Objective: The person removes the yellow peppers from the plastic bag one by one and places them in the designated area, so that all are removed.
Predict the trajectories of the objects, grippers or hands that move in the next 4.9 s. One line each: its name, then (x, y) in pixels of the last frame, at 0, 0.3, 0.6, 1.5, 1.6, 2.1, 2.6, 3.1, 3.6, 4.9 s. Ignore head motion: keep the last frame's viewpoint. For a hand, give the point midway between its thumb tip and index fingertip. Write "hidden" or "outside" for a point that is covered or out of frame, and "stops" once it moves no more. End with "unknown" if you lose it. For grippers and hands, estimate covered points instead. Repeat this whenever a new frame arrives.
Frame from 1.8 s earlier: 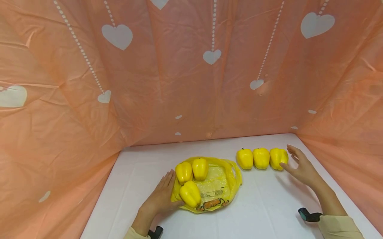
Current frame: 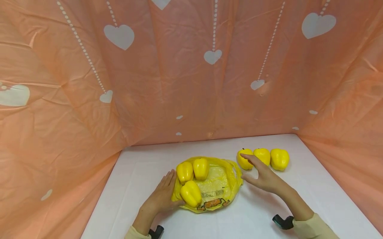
yellow bell pepper: (191, 194) (191, 194) (191, 194) (191, 194) (191, 194) (191, 194) (191, 194) (191, 194) (192, 193) (211, 182)
right hand: (239, 166) (231, 170) (224, 174) (206, 187) (204, 188) (197, 191) (192, 192) (190, 193) (192, 191) (211, 181)

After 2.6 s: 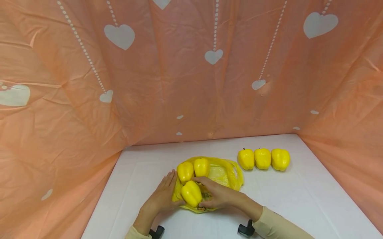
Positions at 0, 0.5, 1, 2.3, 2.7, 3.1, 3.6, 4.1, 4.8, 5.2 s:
yellow bell pepper: (191, 194) (191, 194) (193, 193) (212, 182) (219, 179) (227, 175) (239, 173) (250, 175) (264, 176) (270, 177)
right hand: (193, 193) (191, 193) (193, 192) (212, 181) (220, 178) (229, 175) (240, 173) (251, 175) (264, 176) (271, 178)

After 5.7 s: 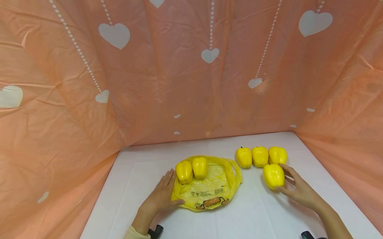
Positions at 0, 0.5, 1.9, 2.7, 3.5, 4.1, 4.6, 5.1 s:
yellow bell pepper: (274, 177) (279, 178) (284, 177) stops
right hand: (274, 177) (279, 178) (286, 177) (282, 170) (265, 165) (248, 166) (235, 167) (223, 168)

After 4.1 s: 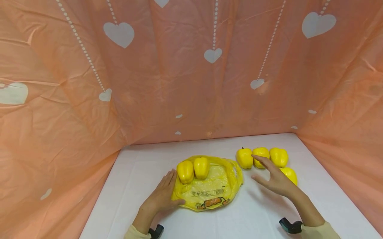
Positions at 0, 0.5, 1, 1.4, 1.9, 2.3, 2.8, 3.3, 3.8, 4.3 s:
right hand: (250, 166) (236, 167) (224, 168) (217, 168) (209, 168) (205, 167) (202, 167) stops

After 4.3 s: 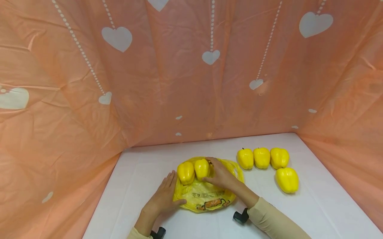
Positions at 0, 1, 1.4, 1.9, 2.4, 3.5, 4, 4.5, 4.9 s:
yellow bell pepper: (202, 169) (209, 168) (214, 166) (222, 165) (232, 164) (251, 166) (258, 169) (263, 172) (264, 174)
right hand: (202, 169) (210, 167) (216, 167) (224, 166) (234, 165) (254, 166) (260, 169) (265, 172) (266, 173)

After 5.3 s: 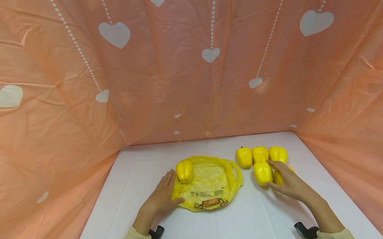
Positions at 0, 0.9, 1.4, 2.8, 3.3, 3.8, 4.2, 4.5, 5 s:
right hand: (264, 173) (265, 175) (267, 175) (245, 167) (230, 168) (217, 169) (209, 170) (203, 170) (194, 169)

